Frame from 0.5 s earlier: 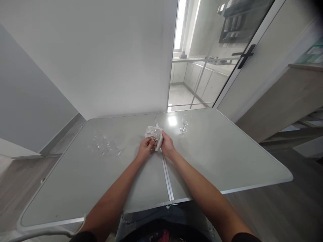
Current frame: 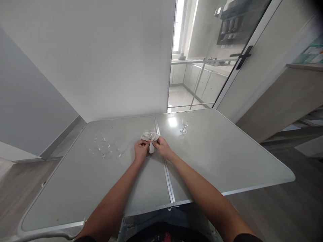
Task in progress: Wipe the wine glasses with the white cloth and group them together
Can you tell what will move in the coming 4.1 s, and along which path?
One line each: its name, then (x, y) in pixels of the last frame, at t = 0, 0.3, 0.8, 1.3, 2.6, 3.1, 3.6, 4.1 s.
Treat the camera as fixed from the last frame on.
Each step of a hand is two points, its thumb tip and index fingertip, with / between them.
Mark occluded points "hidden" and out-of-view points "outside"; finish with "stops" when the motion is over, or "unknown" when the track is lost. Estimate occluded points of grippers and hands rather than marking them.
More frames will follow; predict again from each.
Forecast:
left hand: (150, 140)/(148, 145) (150, 140)/(145, 145) (144, 137)/(148, 134) (141, 136)/(148, 135) (141, 137)/(148, 134) (140, 137)/(148, 134) (141, 137)/(147, 134) (143, 138)/(147, 133)
right hand: (151, 142)/(150, 138) (152, 140)/(151, 140) (150, 145)/(150, 146) (149, 145)/(148, 146) (150, 141)/(148, 147) (152, 141)/(149, 147) (149, 144)/(150, 146) (149, 145)/(151, 144)

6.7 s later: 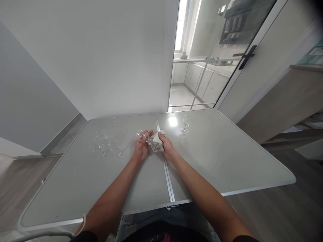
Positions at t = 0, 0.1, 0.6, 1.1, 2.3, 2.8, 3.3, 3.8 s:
left hand: (146, 138)/(146, 132) (143, 135)/(142, 131) (150, 138)/(144, 134) (152, 139)/(148, 139) (152, 139)/(147, 139) (150, 138)/(147, 139) (155, 142)/(151, 141) (148, 137)/(144, 137)
right hand: (159, 132)/(157, 136) (166, 129)/(161, 132) (163, 131)/(156, 134) (160, 139)/(157, 135) (157, 138)/(154, 138) (158, 139)/(158, 141) (159, 138)/(158, 138) (163, 139)/(163, 139)

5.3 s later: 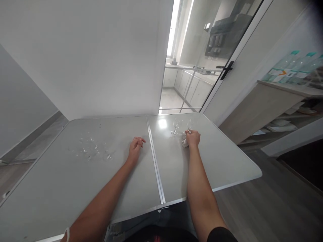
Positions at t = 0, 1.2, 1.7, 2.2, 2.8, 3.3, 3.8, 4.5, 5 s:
white cloth: (185, 142) (185, 140) (166, 146) (132, 157) (152, 151) (149, 153) (154, 139) (150, 137) (140, 142)
clear wine glass: (104, 151) (104, 151) (104, 151) (114, 139) (139, 137) (138, 139) (138, 137) (142, 138) (135, 139)
right hand: (186, 132)/(187, 132) (193, 133)/(194, 130) (116, 149)/(111, 141) (118, 142)/(120, 143) (146, 137)/(146, 138) (144, 139)/(146, 140) (158, 136)/(160, 132) (153, 137)/(155, 130) (145, 149)/(139, 136)

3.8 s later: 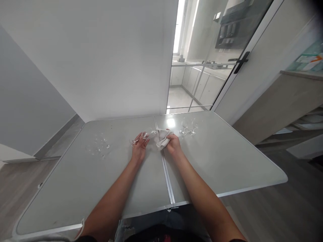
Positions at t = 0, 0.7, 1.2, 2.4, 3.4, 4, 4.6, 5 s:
white cloth: (162, 139) (158, 137) (149, 142) (151, 144) (149, 144) (147, 143) (153, 144) (162, 136)
left hand: (142, 138)/(141, 134) (149, 140)/(148, 137) (143, 137)/(146, 137) (142, 138)/(143, 137) (140, 137)/(142, 137) (140, 137)/(141, 137) (142, 138)/(142, 138) (140, 138)/(138, 137)
right hand: (167, 136)/(168, 133) (161, 137)/(163, 131) (153, 149)/(148, 137) (154, 144)/(155, 132) (153, 145)/(152, 134) (149, 151)/(148, 135) (158, 140)/(157, 134) (168, 134)/(170, 134)

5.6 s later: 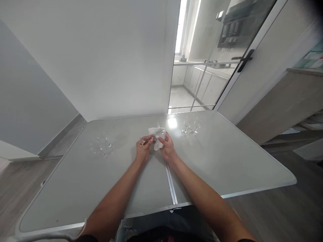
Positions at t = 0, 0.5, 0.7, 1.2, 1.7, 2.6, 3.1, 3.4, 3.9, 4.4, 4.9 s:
white cloth: (157, 137) (158, 136) (158, 135) (157, 135) (159, 138) (164, 139) (160, 137) (163, 138) (168, 140) (150, 140) (151, 141)
clear wine glass: (154, 138) (160, 141) (157, 138) (156, 138) (159, 140) (163, 143) (160, 145) (162, 144) (164, 143) (150, 140) (149, 137)
left hand: (153, 141)/(150, 137) (156, 145)/(162, 149) (157, 142)/(159, 147) (156, 141)/(157, 146) (161, 146)/(159, 151) (163, 148)/(160, 154) (162, 146)/(161, 151) (158, 151)/(159, 155) (164, 151)/(162, 155) (157, 145)/(158, 141) (148, 140)/(155, 137)
right hand: (160, 138)/(161, 133) (163, 141)/(162, 132) (168, 132)/(163, 132) (168, 134)/(161, 132) (165, 134)/(161, 131) (173, 129)/(163, 132) (161, 138)/(157, 134) (158, 141)/(159, 145) (169, 128)/(160, 134) (152, 140)/(150, 132) (154, 141)/(152, 133)

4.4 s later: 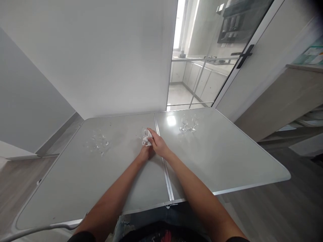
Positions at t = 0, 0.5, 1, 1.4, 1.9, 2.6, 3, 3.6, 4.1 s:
white cloth: (147, 138) (148, 138) (151, 147) (149, 142) (150, 142) (150, 148) (150, 141) (150, 144) (150, 141)
left hand: (154, 142)/(156, 139) (144, 137)/(152, 135) (144, 134)/(147, 129) (145, 135)/(143, 129) (145, 136)/(144, 128) (142, 135)/(146, 130) (144, 135)/(142, 129) (144, 135)/(145, 130) (143, 135)/(140, 128)
right hand: (149, 138)/(147, 129) (151, 139)/(149, 131) (149, 142)/(148, 144) (148, 143)/(149, 142) (150, 144)/(151, 142) (147, 145)/(147, 148) (149, 144)/(150, 143) (147, 145)/(149, 146) (152, 142)/(150, 139)

